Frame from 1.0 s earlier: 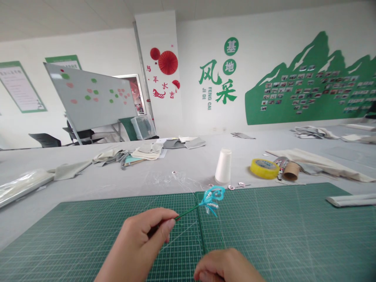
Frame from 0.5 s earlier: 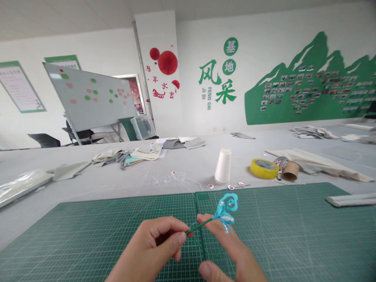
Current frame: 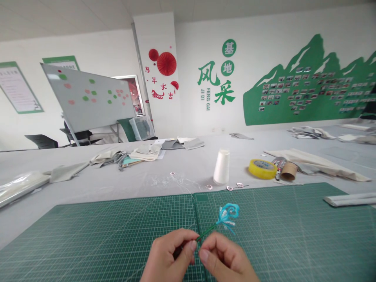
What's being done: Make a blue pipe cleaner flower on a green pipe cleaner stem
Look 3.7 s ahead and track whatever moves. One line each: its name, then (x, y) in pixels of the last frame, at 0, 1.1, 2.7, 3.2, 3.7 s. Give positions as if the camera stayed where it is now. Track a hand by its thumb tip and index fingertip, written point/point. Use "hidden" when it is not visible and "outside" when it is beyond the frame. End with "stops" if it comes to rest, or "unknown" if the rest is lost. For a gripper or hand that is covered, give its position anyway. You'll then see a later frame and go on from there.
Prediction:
blue pipe cleaner flower with green stem: (219, 222) (212, 215) hidden hidden (220, 219)
left hand: (196, 243)/(200, 245) (198, 242)/(198, 257) unknown
right hand: (202, 249)/(201, 262) (201, 243)/(197, 254) unknown

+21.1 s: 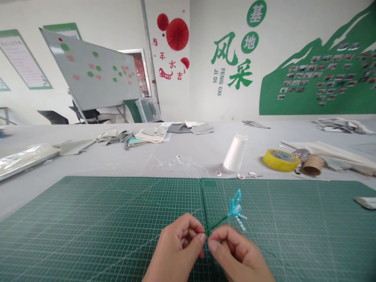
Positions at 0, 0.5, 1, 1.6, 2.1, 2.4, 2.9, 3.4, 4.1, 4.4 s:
blue pipe cleaner flower with green stem: (229, 215) (230, 211) (233, 211) (233, 212) (232, 215) (231, 213) (230, 213) (235, 218) (223, 219) (235, 220)
left hand: (206, 236)/(204, 239) (209, 232)/(204, 239) (214, 235)/(207, 243) (210, 235)/(200, 236) (206, 237)/(208, 245) (208, 239)/(208, 243) (209, 241)/(206, 246) (210, 240)/(207, 246) (195, 218)/(198, 238) (207, 245)/(206, 249)
right hand: (210, 237)/(208, 251) (213, 235)/(213, 246) (214, 232)/(208, 241) (213, 233)/(207, 243) (212, 233)/(206, 241) (213, 234)/(206, 240) (213, 235)/(207, 244) (213, 235)/(207, 246) (208, 248)/(202, 258) (214, 236)/(206, 241)

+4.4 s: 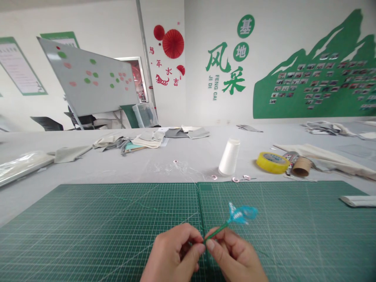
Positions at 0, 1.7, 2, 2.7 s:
blue pipe cleaner flower with green stem: (229, 222) hidden hidden (248, 275)

